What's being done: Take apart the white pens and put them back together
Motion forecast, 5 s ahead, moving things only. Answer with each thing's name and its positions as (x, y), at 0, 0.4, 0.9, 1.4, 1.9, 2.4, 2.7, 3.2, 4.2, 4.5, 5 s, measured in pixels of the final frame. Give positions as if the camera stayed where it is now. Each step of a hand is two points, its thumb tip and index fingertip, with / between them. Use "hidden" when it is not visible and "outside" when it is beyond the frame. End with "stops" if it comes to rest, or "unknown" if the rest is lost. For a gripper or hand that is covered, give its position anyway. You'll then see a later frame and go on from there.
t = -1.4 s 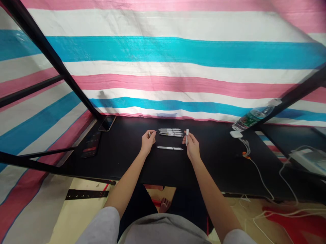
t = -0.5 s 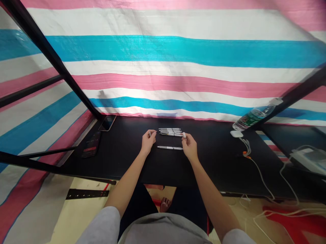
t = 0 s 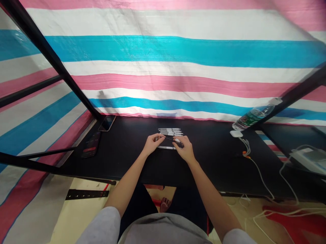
left hand: (165, 138)/(165, 137) (165, 138)/(166, 136) (160, 132)/(158, 137) (161, 134)/(160, 136) (159, 132)/(159, 139) (162, 134)/(162, 135) (163, 136)/(163, 136) (165, 138)/(166, 137) (160, 134)/(159, 133) (159, 133)/(156, 135) (158, 131)/(155, 134)

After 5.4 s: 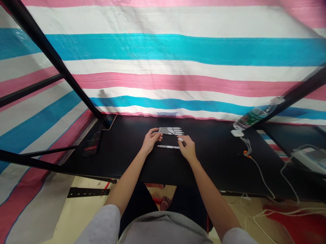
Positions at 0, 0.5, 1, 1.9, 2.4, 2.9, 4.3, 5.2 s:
white pen: (181, 140) (181, 140) (181, 140) (180, 141) (180, 142) (179, 140) (185, 133) (184, 134)
gray pen grip section: (158, 131) (156, 134) (157, 132) (157, 132) (159, 133) (165, 138) (159, 132) (163, 134)
left hand: (160, 133)/(158, 130) (163, 136)/(160, 134) (161, 133)/(161, 132) (160, 132)/(160, 131) (161, 133)/(162, 132) (167, 140)/(167, 138) (161, 133)/(161, 131) (164, 136)/(164, 134)
right hand: (179, 139)/(176, 137) (179, 139)/(176, 138) (179, 139)/(176, 138) (178, 140)/(174, 138) (178, 140)/(173, 138) (175, 140)/(173, 136) (189, 133)/(189, 134) (184, 135)/(183, 134)

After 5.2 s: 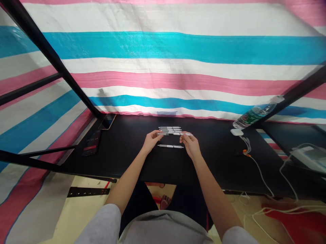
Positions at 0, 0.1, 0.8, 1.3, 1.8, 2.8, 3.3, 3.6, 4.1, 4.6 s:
white pen: (183, 134) (179, 134) (174, 137) (175, 135) (175, 136) (175, 136) (175, 135) (175, 136) (175, 136) (183, 135)
right hand: (184, 134)/(182, 133) (182, 135)/(181, 133) (180, 136)/(178, 136) (181, 135)/(180, 135) (181, 135)/(180, 135) (182, 134)/(180, 134) (182, 134)/(181, 134) (182, 134)/(181, 134) (183, 134)/(181, 134) (191, 131)/(188, 132)

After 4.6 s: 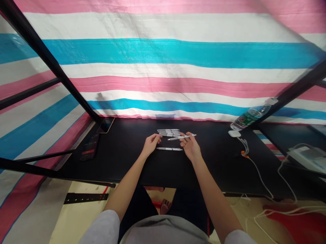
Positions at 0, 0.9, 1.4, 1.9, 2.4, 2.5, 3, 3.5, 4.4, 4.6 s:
white pen: (182, 137) (183, 137) (183, 137) (175, 137) (169, 143) (169, 143) (169, 145) stops
left hand: (160, 135)/(162, 138) (159, 135)/(162, 138) (159, 135)/(162, 139) (165, 140)/(165, 139) (162, 141)/(163, 142) (162, 142)/(163, 143) (167, 150)/(169, 145) (164, 141)/(165, 138) (159, 135)/(159, 133) (159, 135)/(159, 134)
right hand: (189, 133)/(187, 134) (197, 134)/(192, 136) (196, 134)/(191, 136) (185, 134)/(181, 134) (173, 143)/(172, 142) (172, 143)/(172, 142) (172, 144)/(170, 144) (177, 141)/(174, 141) (181, 137)/(182, 134) (183, 136)/(184, 135)

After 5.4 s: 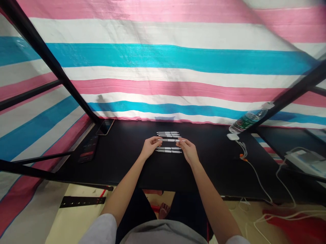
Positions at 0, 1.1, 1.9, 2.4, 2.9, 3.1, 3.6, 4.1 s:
left hand: (162, 140)/(162, 139) (160, 139)/(156, 147) (162, 141)/(162, 144) stops
right hand: (180, 140)/(179, 139) (173, 145)/(170, 144) (172, 146)/(169, 144) (174, 145)/(171, 143) stops

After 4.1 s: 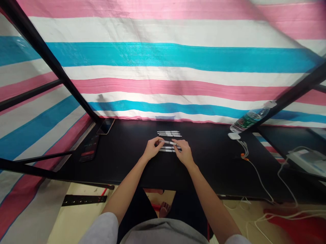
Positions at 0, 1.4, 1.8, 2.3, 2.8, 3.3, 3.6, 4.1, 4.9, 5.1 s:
white pen: (173, 143) (179, 148) (177, 148) (176, 149) (181, 140) (187, 141) stops
thin pen refill: hidden (170, 142) (168, 141) (169, 143) (170, 135) (172, 136) stops
left hand: (164, 141)/(164, 142) (153, 133)/(155, 135) (163, 140)/(163, 138) (166, 143)/(167, 143) (155, 133)/(154, 134) stops
right hand: (175, 144)/(171, 140) (176, 144)/(172, 142) (174, 145)/(170, 143) (172, 146)/(168, 144) (180, 141)/(179, 135) (189, 136)/(186, 135) (187, 137)/(186, 137) (186, 137)/(184, 137) (183, 139)/(183, 138) (182, 140)/(182, 140)

